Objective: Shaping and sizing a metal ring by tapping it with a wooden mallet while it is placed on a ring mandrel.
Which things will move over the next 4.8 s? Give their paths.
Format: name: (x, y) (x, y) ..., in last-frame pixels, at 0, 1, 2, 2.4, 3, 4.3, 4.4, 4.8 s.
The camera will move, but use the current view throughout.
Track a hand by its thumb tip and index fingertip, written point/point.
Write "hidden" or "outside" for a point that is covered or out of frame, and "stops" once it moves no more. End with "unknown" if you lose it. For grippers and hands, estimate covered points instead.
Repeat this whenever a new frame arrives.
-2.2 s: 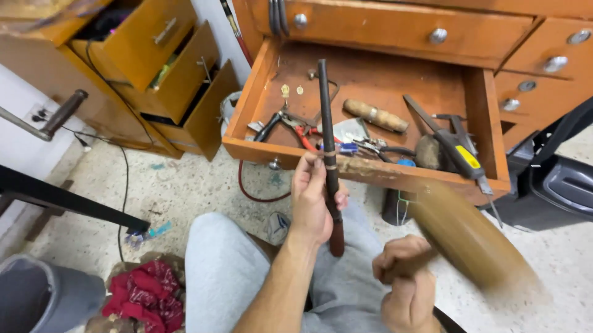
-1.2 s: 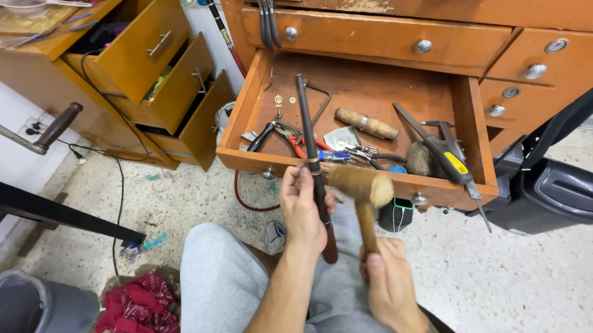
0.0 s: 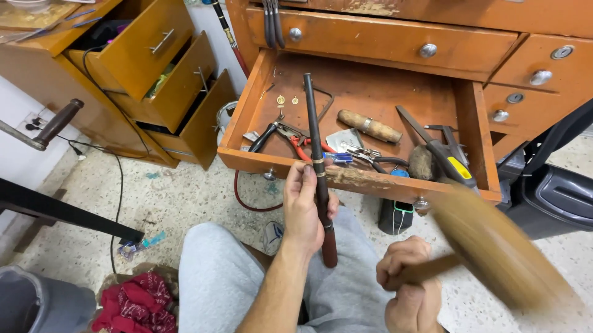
wooden mallet: (477, 254) (368, 208) (385, 221) (377, 211) (455, 216) (366, 207) (485, 267) (379, 216)
gold metal ring: (319, 165) (322, 171) (330, 168) (321, 166) (322, 164) (327, 177) stops
left hand: (312, 166)/(317, 178) (313, 170)/(325, 178) (319, 164)/(329, 170) (310, 165)/(327, 169) (316, 168)/(328, 166) (324, 166)/(337, 168) (321, 167)/(331, 172) (316, 167)/(321, 172)
right hand: (389, 290)/(379, 284) (380, 262)/(367, 270) (379, 268)/(368, 274) (384, 262)/(372, 276) (403, 267)/(377, 270) (381, 265)/(374, 267) (390, 275)/(386, 268) (392, 276)/(381, 279)

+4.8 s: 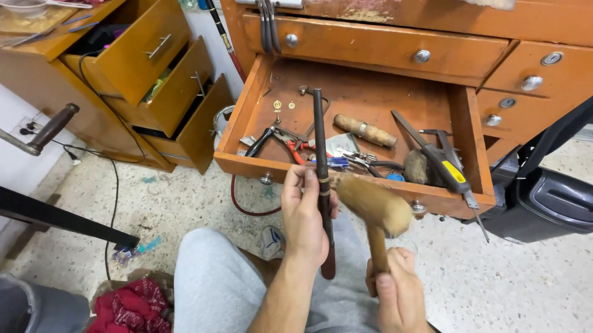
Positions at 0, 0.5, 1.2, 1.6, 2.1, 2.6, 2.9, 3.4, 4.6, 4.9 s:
wooden mallet: (375, 220) (357, 220) (392, 209) (473, 254) (364, 198) (370, 208) (374, 207) (371, 216) (382, 194) (387, 207)
right hand: (389, 280)/(378, 283) (374, 282)/(364, 272) (389, 264)/(374, 282) (406, 286)/(385, 281) (381, 258)/(371, 273) (376, 255)/(369, 273) (390, 268)/(380, 276) (382, 277)/(367, 275) (389, 258)/(374, 269) (386, 264)/(376, 278)

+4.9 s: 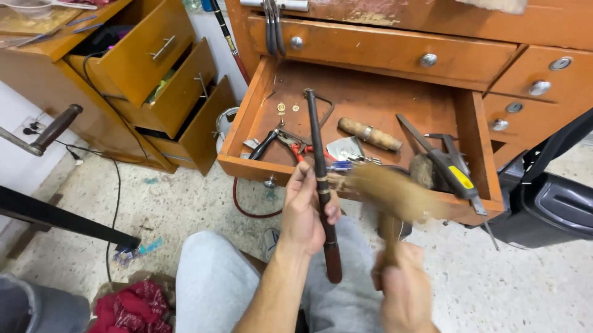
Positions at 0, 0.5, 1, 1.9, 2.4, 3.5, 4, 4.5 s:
wooden mallet: (391, 205) (372, 196) (415, 231) (375, 201) (417, 232) (401, 213) (478, 241) (394, 213)
tapered steel ring mandrel: (322, 187) (321, 182) (334, 178) (325, 180) (335, 179) (331, 180) (323, 177) (326, 188)
gold metal ring: (322, 182) (320, 177) (334, 175) (324, 175) (335, 176) (330, 175) (322, 173) (325, 182)
left hand: (316, 164)/(323, 169) (314, 164)/(316, 173) (323, 161)/(321, 175) (318, 167)/(319, 177) (322, 163)/(322, 178) (318, 167)/(326, 170) (316, 169)/(314, 179) (318, 167)/(319, 177)
right hand: (389, 263)/(378, 277) (384, 252)/(373, 269) (388, 261)/(378, 272) (384, 258)/(375, 271) (392, 277)/(379, 273) (405, 269)/(383, 283) (404, 273)/(382, 285) (392, 269)/(380, 278)

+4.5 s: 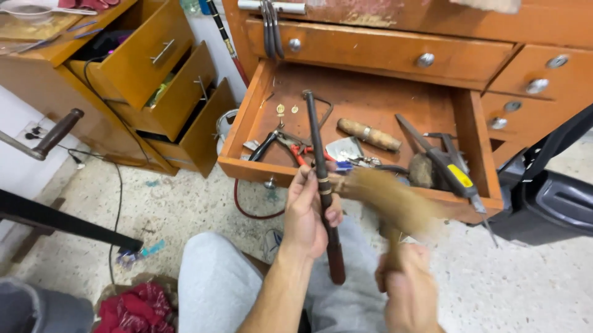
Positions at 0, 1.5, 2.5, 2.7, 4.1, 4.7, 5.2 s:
wooden mallet: (393, 213) (442, 254) (390, 202) (367, 207) (375, 197) (393, 214) (353, 211)
tapered steel ring mandrel: (324, 189) (335, 179) (329, 185) (331, 177) (323, 181) (327, 185) (323, 179)
gold metal ring: (323, 183) (335, 177) (329, 181) (330, 175) (322, 178) (326, 179) (325, 182)
left hand: (316, 168)/(317, 178) (324, 161)/(336, 168) (322, 165)/(328, 173) (326, 164)/(336, 171) (317, 169)/(330, 168) (318, 170)/(322, 175) (317, 171)/(321, 181)
right hand: (392, 269)/(380, 278) (396, 270)/(381, 267) (395, 261)/(381, 271) (383, 256)/(376, 270) (386, 255)/(380, 267) (409, 271)/(386, 283) (376, 261)/(369, 272)

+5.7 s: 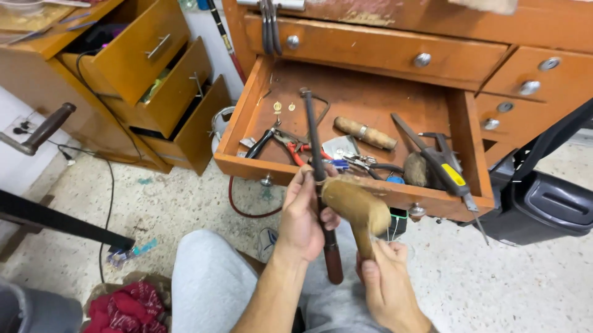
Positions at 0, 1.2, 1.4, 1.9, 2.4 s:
wooden mallet: (359, 217) (379, 201) (366, 199) (457, 270) (487, 273)
left hand: (315, 173)/(321, 179) (311, 171)/(321, 176) (314, 174)/(330, 177) (317, 171)/(331, 169) (314, 170)/(330, 174)
right hand: (380, 262)/(368, 276) (389, 260)/(376, 272) (388, 258)/(379, 276) (387, 268)/(377, 275) (391, 282)/(382, 280)

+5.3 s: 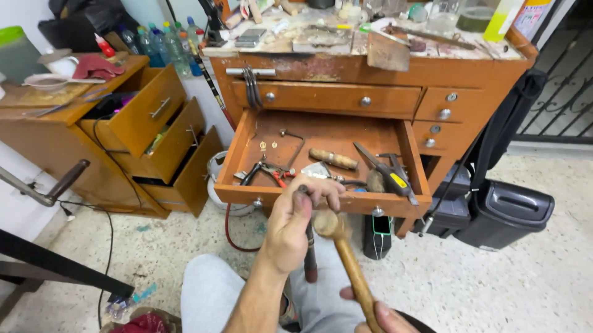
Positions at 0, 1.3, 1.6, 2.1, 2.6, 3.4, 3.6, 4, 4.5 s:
wooden mallet: hidden (373, 239) (349, 229) (315, 280) outside outside outside outside outside
tapered steel ring mandrel: (308, 236) (297, 236) (283, 220) (242, 281) outside outside outside outside outside
left hand: (306, 197)/(322, 212) (287, 214)/(311, 206) (248, 204)/(283, 215) outside/(35, 202) outside outside outside outside outside/(137, 296)

